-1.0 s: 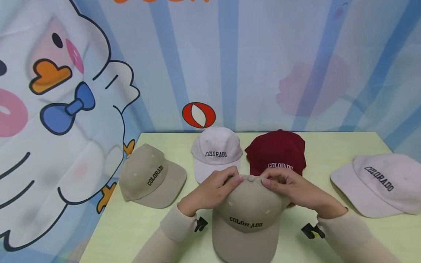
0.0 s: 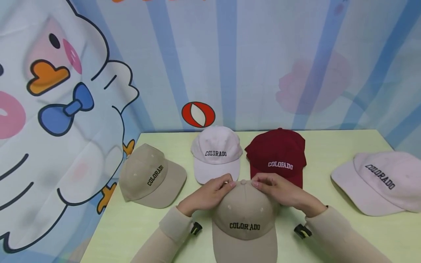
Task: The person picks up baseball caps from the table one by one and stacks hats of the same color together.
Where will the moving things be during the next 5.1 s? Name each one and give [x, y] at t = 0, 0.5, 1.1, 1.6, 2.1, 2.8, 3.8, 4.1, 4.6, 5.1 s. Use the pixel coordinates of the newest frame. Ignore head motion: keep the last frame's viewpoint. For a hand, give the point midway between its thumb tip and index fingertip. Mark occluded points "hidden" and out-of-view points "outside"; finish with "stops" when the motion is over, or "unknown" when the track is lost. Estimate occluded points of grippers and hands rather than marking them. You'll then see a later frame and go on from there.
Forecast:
beige Colorado baseball cap: [245, 221] [243, 217] [248, 206] stops
beige Colorado baseball cap: [151, 176] [151, 176] [151, 176] [151, 176] [151, 176] [155, 175] [152, 173] [153, 170] [178, 172] [211, 183]
left hand: [231, 184] [230, 179] [223, 171] [189, 159] [149, 156] [130, 162] [130, 152] [129, 150] [148, 149] [183, 155]
right hand: [248, 183] [247, 176] [246, 168] [211, 160] [191, 178] [182, 193] [181, 192] [186, 183] [208, 159] [223, 147]

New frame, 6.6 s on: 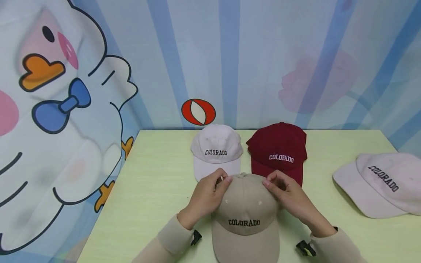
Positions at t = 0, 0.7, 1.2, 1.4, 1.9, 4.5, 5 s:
beige Colorado baseball cap: [245, 218] [244, 219] [242, 224] [234, 217] stops
left hand: [228, 177] [225, 175] [225, 173] [241, 174] [295, 196] [337, 205] [327, 205]
right hand: [260, 179] [262, 178] [269, 179] [279, 179] [311, 180] unknown

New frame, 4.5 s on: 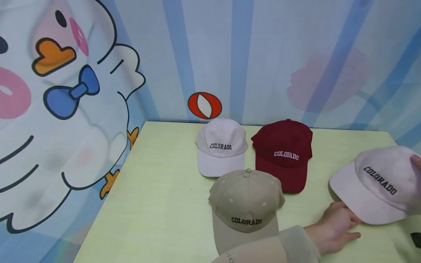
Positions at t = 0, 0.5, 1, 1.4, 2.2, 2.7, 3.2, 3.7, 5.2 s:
pale pink Colorado baseball cap: hidden hidden [365, 179] [363, 187] [330, 199] [289, 185] [256, 166] [230, 143] hidden
left hand: [340, 205] [331, 204] [330, 184] [322, 164] [297, 150] [266, 136] [234, 122] [208, 108] unknown

